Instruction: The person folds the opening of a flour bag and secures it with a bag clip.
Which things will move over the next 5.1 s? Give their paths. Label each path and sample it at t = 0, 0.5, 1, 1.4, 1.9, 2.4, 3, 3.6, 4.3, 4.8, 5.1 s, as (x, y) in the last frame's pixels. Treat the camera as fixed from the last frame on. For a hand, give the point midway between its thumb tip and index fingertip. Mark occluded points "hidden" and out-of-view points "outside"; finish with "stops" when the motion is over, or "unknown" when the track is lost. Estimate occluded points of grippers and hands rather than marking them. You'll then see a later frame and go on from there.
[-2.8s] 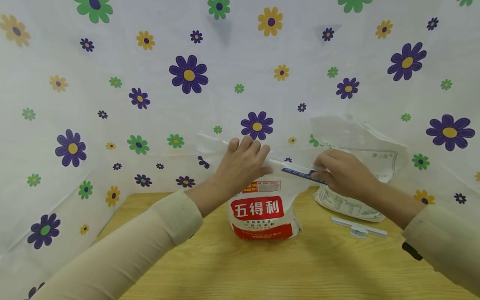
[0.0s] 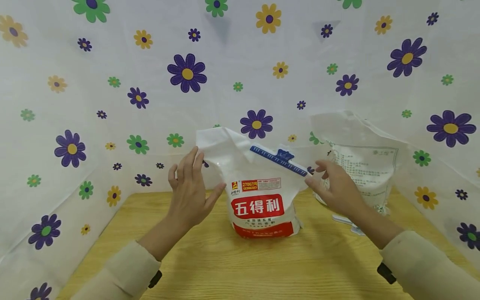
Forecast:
white flour bag with red label: (260, 190) (260, 190) (260, 189) (260, 187) (260, 186) (260, 181) (261, 175) (259, 169) (258, 165) stops
left hand: (209, 167) (216, 187) (229, 200) (234, 207) (234, 206) (235, 202) (235, 198) (233, 194) stops
right hand: (299, 170) (288, 195) (276, 206) (274, 211) (275, 211) (275, 206) (275, 201) (274, 196) (273, 191) stops

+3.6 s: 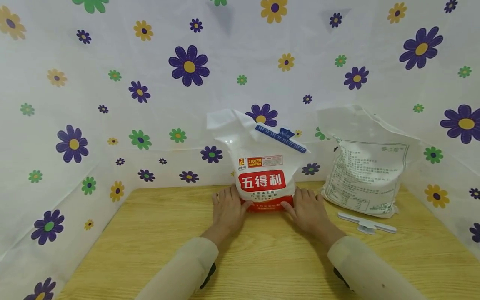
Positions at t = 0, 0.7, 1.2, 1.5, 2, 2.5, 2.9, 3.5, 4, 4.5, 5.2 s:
white flour bag with green print: (366, 166) (366, 166) (366, 166) (366, 166) (366, 166) (366, 166) (365, 165) (365, 168) (362, 173) (362, 180) (362, 182)
left hand: (237, 191) (236, 186) (237, 186) (238, 187) (242, 192) (249, 198) (258, 198) (265, 180) (277, 165) (300, 160) (306, 156)
right hand: (278, 193) (277, 188) (278, 186) (278, 186) (292, 192) (320, 169) (333, 161) (335, 165) (340, 173) (345, 181) (378, 173)

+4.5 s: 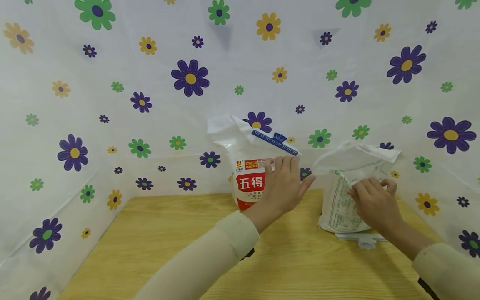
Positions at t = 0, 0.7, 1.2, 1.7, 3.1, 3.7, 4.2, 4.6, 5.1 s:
white flour bag with green print: (354, 187) (354, 189) (348, 191) (345, 193) (335, 195) (328, 195) (320, 196) (313, 197) (305, 198)
left hand: (295, 167) (301, 163) (298, 163) (298, 163) (277, 175) (270, 170) (263, 166) (253, 165) (242, 166)
right hand: (338, 188) (370, 180) (372, 182) (360, 181) (349, 184) (344, 188) (335, 188) (330, 192) (320, 196)

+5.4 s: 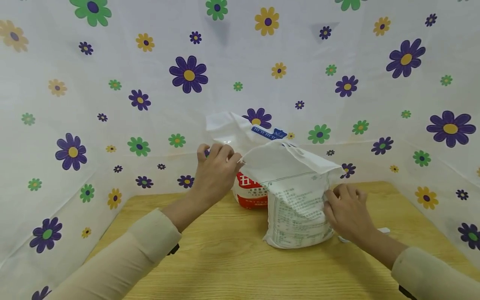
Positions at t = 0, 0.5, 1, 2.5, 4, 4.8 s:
white flour bag with green print: (297, 195) (284, 197) (277, 197) (276, 202) (264, 202) (264, 202)
left hand: (234, 161) (221, 155) (213, 150) (252, 154) stops
right hand: (314, 196) (297, 208) (296, 211) (288, 176) (291, 170) (334, 214)

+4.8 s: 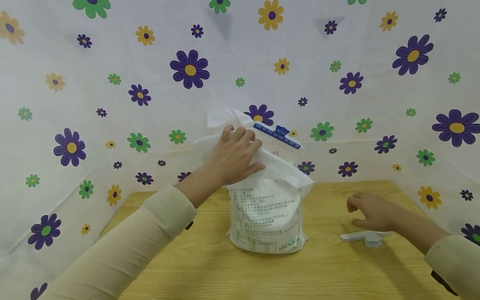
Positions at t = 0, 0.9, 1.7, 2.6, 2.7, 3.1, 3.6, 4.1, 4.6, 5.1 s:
blue and white bag clip: (367, 238) (374, 256) hidden (353, 235) (352, 234) (345, 225) (340, 183) (333, 184) (314, 179) (288, 170)
right hand: (336, 213) (361, 238) unknown

